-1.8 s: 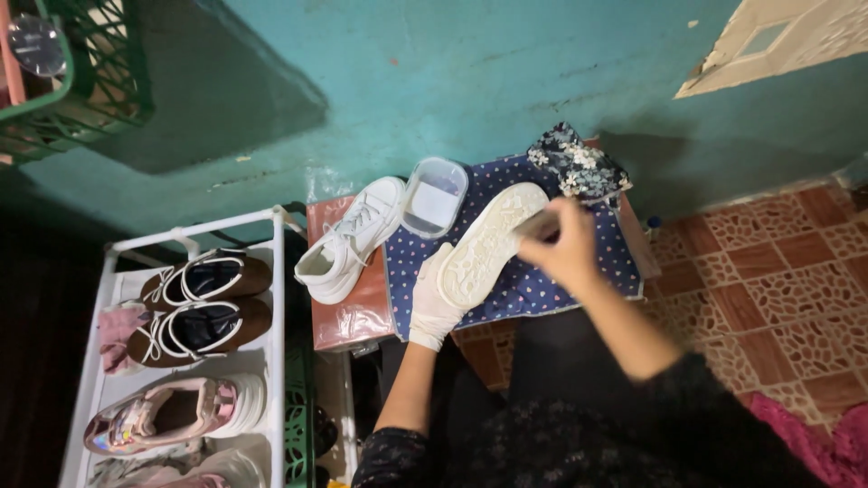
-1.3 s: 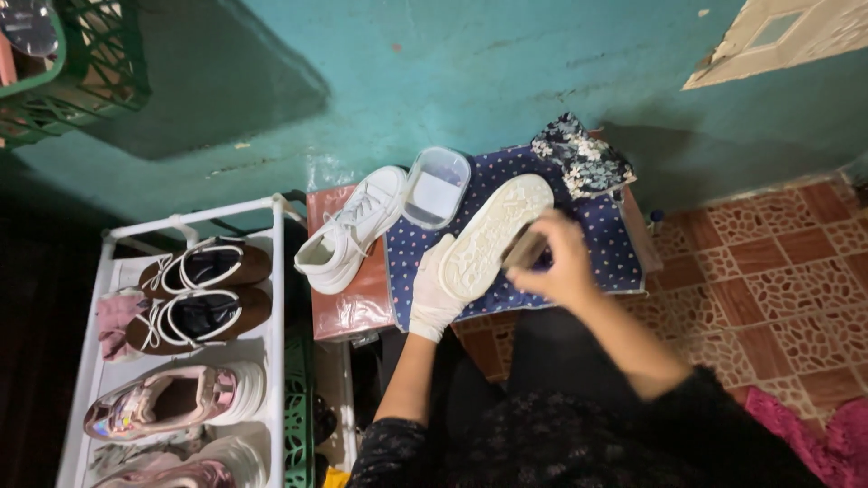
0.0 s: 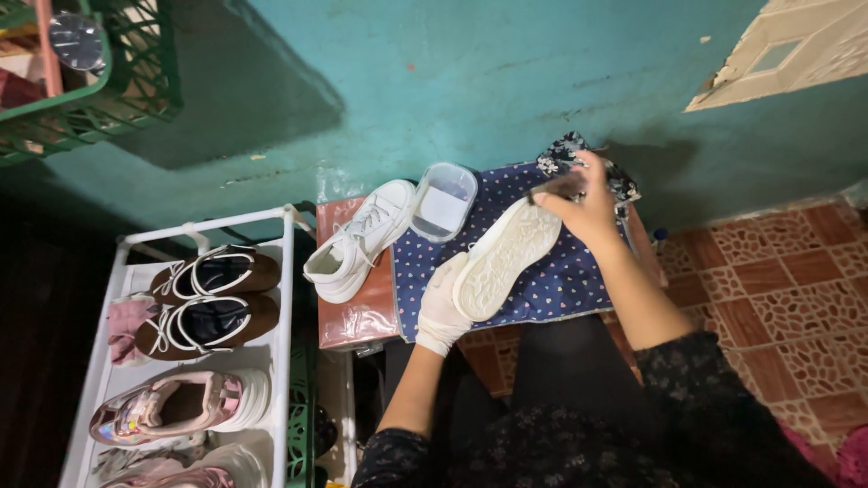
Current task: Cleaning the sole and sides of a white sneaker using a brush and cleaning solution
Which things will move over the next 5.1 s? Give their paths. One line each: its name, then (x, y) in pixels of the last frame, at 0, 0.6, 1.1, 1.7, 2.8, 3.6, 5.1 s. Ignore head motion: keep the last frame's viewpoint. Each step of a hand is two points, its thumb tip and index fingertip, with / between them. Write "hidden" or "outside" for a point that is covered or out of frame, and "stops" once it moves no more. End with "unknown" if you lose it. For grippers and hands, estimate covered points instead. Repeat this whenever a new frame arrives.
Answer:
small brown brush: (556, 188) (571, 182) (568, 189) (570, 188) (529, 249) (536, 235) (519, 279)
left hand: (452, 259)/(461, 257) (490, 293)/(482, 266) (483, 285)/(482, 262) (495, 303)/(481, 267) (493, 306)/(480, 267) (495, 305)/(480, 266) (492, 297)/(487, 266)
right hand: (538, 197)/(578, 153) (550, 191)/(591, 143) (549, 198)/(584, 155) (548, 200)/(568, 185) (508, 259)/(524, 235) (517, 260)/(533, 226) (501, 303)/(511, 267)

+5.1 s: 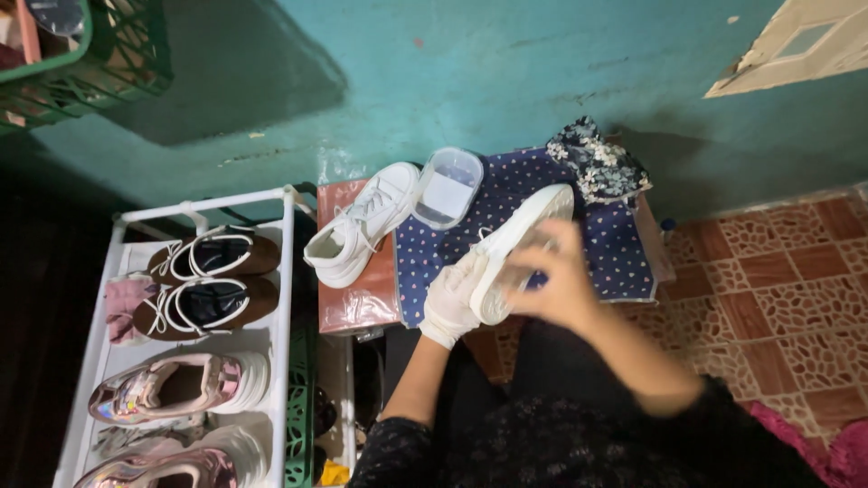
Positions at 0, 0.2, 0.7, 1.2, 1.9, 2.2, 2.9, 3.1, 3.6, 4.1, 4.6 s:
small brown brush: (523, 271) (549, 244) (550, 224) (512, 278) (545, 233) (560, 223) (569, 203) (581, 184) (557, 204) (572, 187) (552, 211)
left hand: (496, 288)/(491, 257) (494, 298)/(484, 260) (496, 301)/(487, 264) stops
right hand: (504, 294)/(516, 258) (532, 258)/(546, 233) (522, 248)/(539, 218) (493, 297)/(505, 265) (517, 258)/(536, 229) (536, 250)/(555, 221) (553, 202)/(567, 176) (563, 187)/(579, 174) (543, 214)/(558, 183) (551, 195)/(567, 176) (538, 227)/(551, 195)

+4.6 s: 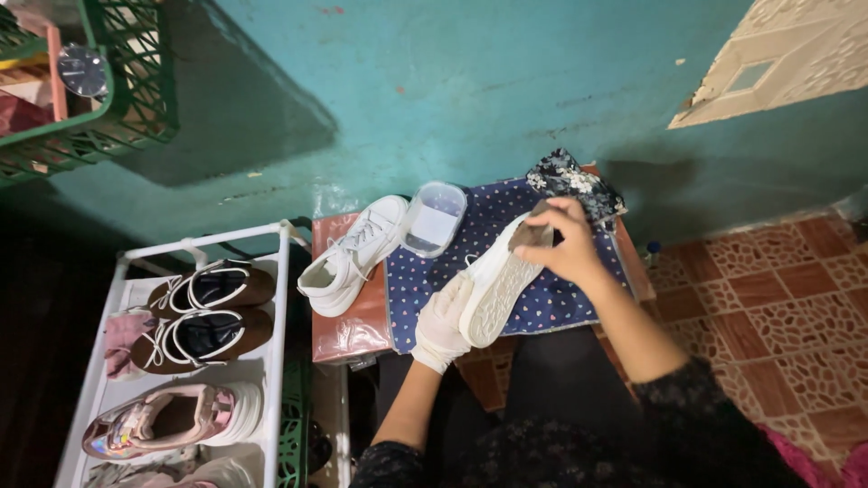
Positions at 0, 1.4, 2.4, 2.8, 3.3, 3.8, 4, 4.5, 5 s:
white sneaker: (503, 278) (497, 273) (500, 272) (497, 273) (499, 270) (497, 268) (496, 270) (491, 267) (491, 262)
small brown brush: (533, 230) (513, 272) (528, 237) (501, 273) (476, 307) (495, 271) (472, 302) (522, 258) (493, 299)
left hand: (486, 322)/(471, 280) (491, 318)/(464, 270) (485, 310)/(467, 274) (484, 310)/(466, 274) (485, 312)/(463, 270) (482, 307)/(462, 266) (480, 306)/(462, 267) (477, 303)/(461, 267) (471, 302)/(454, 265)
right hand: (521, 247)/(531, 216) (500, 297)/(516, 258) (506, 264)/(524, 231) (485, 292)/(499, 258) (466, 346)/(462, 305) (475, 305)/(483, 266) (461, 333)/(460, 295) (500, 285)/(521, 258) (479, 319)/(499, 273)

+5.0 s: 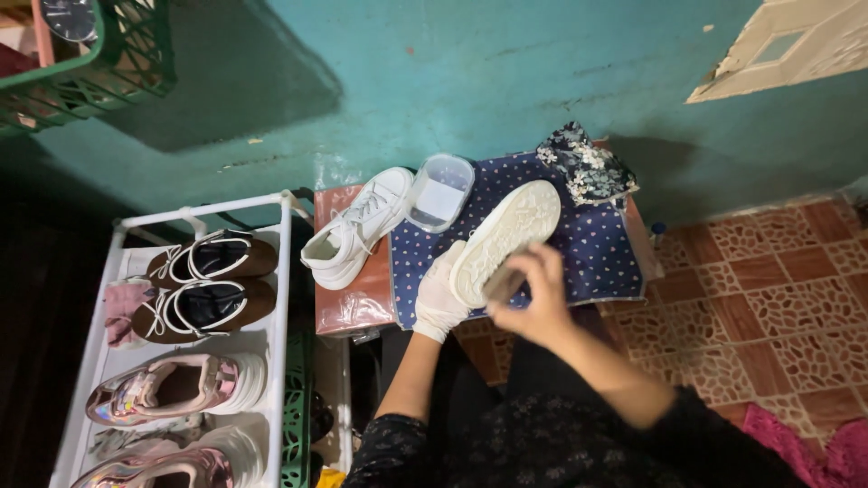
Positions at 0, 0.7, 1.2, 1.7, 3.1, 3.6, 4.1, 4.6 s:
small brown brush: (506, 281) (504, 284) (531, 256) (519, 273) (573, 219) (543, 228) (562, 215) (559, 223)
left hand: (483, 283)/(467, 246) (484, 290)/(459, 245) (488, 296)/(456, 247) (491, 298)/(452, 244) (505, 272)/(442, 234) (501, 286)/(450, 240) stops
right hand: (491, 301)/(514, 255) (498, 308)/(513, 248) (512, 291)/(535, 237) (507, 297)/(534, 245) (545, 237)/(596, 205) (526, 247)/(561, 201) (542, 241)/(575, 191) (537, 237)/(560, 207)

